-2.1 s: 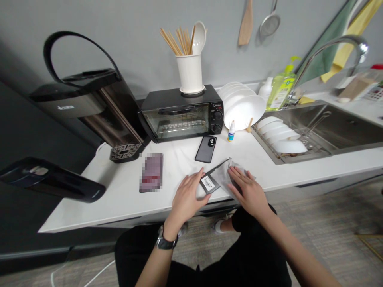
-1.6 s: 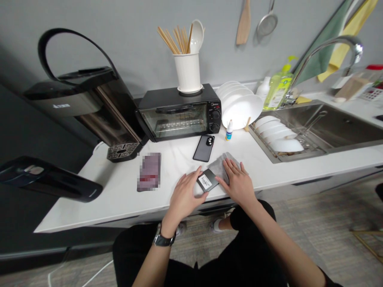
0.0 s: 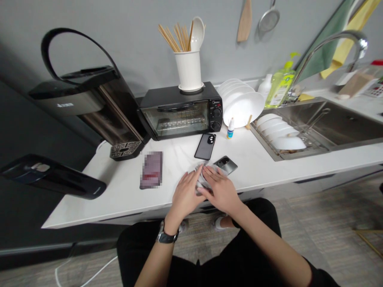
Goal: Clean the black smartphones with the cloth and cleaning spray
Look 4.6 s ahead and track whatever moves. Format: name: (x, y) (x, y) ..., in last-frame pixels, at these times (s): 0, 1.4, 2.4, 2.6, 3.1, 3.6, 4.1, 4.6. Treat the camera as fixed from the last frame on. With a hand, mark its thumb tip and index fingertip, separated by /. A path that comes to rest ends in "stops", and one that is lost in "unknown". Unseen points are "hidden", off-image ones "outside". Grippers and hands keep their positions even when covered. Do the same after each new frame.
light grey cleaning cloth: (207, 175) (220, 177) (215, 179) (230, 170) (212, 170) (233, 165) (237, 160) (227, 161)
left hand: (205, 190)/(203, 165) (208, 191)/(203, 164) (205, 191)/(203, 165) (208, 190)/(203, 164) (207, 190)/(203, 164) (208, 190)/(203, 165) (208, 185)/(203, 171) (208, 182)/(210, 177)
right hand: (200, 188)/(203, 170) (219, 191)/(216, 175) (217, 195)/(213, 179) (225, 179)/(225, 164) (205, 183)/(207, 166) (233, 175)/(227, 164) (238, 159)/(234, 154) (224, 168)/(216, 159)

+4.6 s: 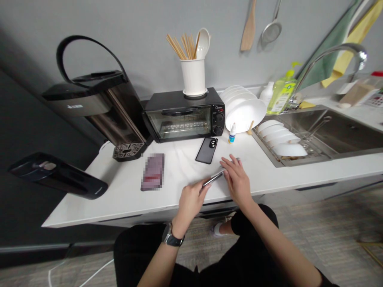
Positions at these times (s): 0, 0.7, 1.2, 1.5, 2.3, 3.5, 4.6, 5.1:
light grey cleaning cloth: (229, 166) (229, 167) (203, 179) (213, 174) (204, 183) (204, 180) (202, 184) (225, 169)
left hand: (209, 186)/(211, 181) (209, 185)/(210, 179) (201, 191)/(205, 187) (204, 187)/(206, 187) (199, 191)/(204, 191) (200, 189)/(203, 191) (199, 191)/(203, 190) (208, 185)/(209, 181)
right hand: (225, 173)/(217, 163) (230, 166)/(224, 161) (200, 191)/(193, 182) (213, 178)/(208, 172) (203, 188)/(195, 182) (201, 186)/(193, 180) (202, 189)/(194, 182) (226, 164)/(221, 164)

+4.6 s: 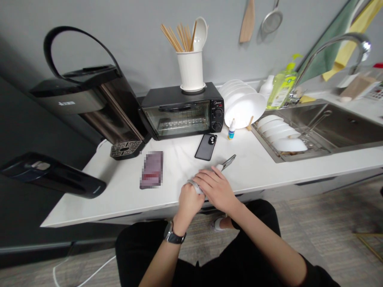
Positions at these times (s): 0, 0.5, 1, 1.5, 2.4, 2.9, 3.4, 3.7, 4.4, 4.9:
dark smartphone with white label: (220, 168) (216, 172) (216, 169) (211, 175) (217, 169) (213, 174) (216, 173) (217, 167) (215, 172) (218, 169)
light grey cleaning cloth: (201, 181) (224, 166) (213, 170) (218, 170) (205, 176) (219, 167) (224, 165) (202, 178) (224, 162) (206, 176)
left hand: (198, 188)/(203, 187) (208, 182)/(208, 178) (205, 183)/(204, 185) (207, 183)/(206, 184) (202, 185)/(203, 188) (207, 182)/(205, 183) (207, 181)/(206, 183) (200, 186)/(203, 188) (207, 182)/(205, 184) (203, 185)/(203, 187)
right hand: (202, 186)/(193, 179) (225, 161)/(220, 161) (213, 172)/(206, 166) (218, 168)/(214, 163) (205, 180)/(198, 172) (220, 165)/(216, 162) (225, 161)/(219, 156) (203, 180)/(195, 173) (226, 158)/(220, 155) (207, 178)/(200, 171)

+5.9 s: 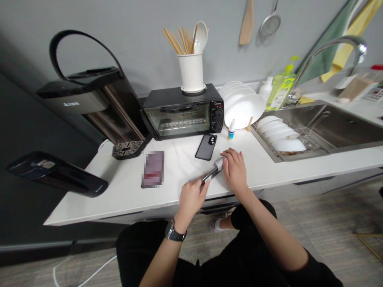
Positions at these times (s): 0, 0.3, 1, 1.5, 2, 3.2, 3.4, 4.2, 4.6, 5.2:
light grey cleaning cloth: (222, 163) (208, 174) (217, 166) (212, 168) (206, 174) (205, 177) (209, 172) (209, 170) (207, 174) (214, 167)
left hand: (208, 181)/(206, 182) (204, 183)/(204, 187) (208, 181)/(205, 184) (206, 182)/(204, 187) (204, 184)/(203, 188) (203, 185)/(203, 189) (205, 183)/(203, 188) stops
right hand: (225, 159)/(219, 155) (209, 175)/(202, 168) (218, 163)/(212, 160) (214, 166)/(207, 164) (208, 173)/(203, 169) (205, 176)/(199, 171) (211, 169)/(205, 166) (211, 168)/(204, 166) (209, 170)/(204, 169) (216, 163)/(209, 164)

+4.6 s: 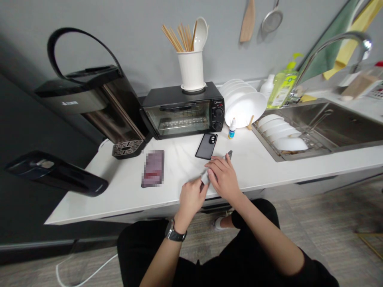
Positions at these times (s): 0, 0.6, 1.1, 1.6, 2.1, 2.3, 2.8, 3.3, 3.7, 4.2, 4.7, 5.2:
light grey cleaning cloth: (208, 174) (215, 167) (210, 171) (222, 160) (204, 178) (202, 180) (223, 160) (200, 180) (212, 168) (213, 168) (202, 181) (223, 158)
right hand: (210, 169)/(204, 168) (216, 162)/(210, 163) (211, 168)/(206, 169) (224, 156)/(218, 158) (203, 174)/(200, 178) (200, 177)/(198, 181) (223, 153)/(220, 159) (197, 176)/(194, 179) (213, 163)/(209, 166) (212, 162)/(208, 167) (200, 175)/(201, 179) (224, 152)/(220, 156)

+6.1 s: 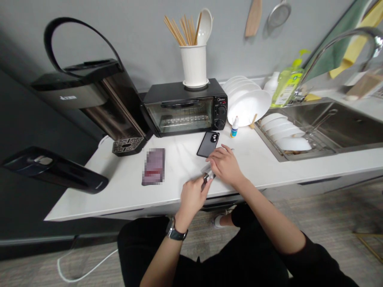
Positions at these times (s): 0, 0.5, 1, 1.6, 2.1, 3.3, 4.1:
dark smartphone with white label: (214, 171) (218, 166) (217, 170) (221, 167) (221, 159) hidden hidden
light grey cleaning cloth: (211, 167) (206, 173) (223, 162) (204, 177) (226, 163) (213, 160) (215, 160)
left hand: (209, 180)/(205, 187) (206, 182)/(205, 185) (210, 180)/(209, 180) (203, 182)/(205, 186) (220, 162)/(221, 161) unknown
right hand: (210, 159)/(207, 163) (204, 168)/(200, 172) (224, 153)/(220, 160) (202, 174)/(205, 176) (234, 154)/(227, 164) (214, 157)/(215, 164) (212, 155)/(212, 162)

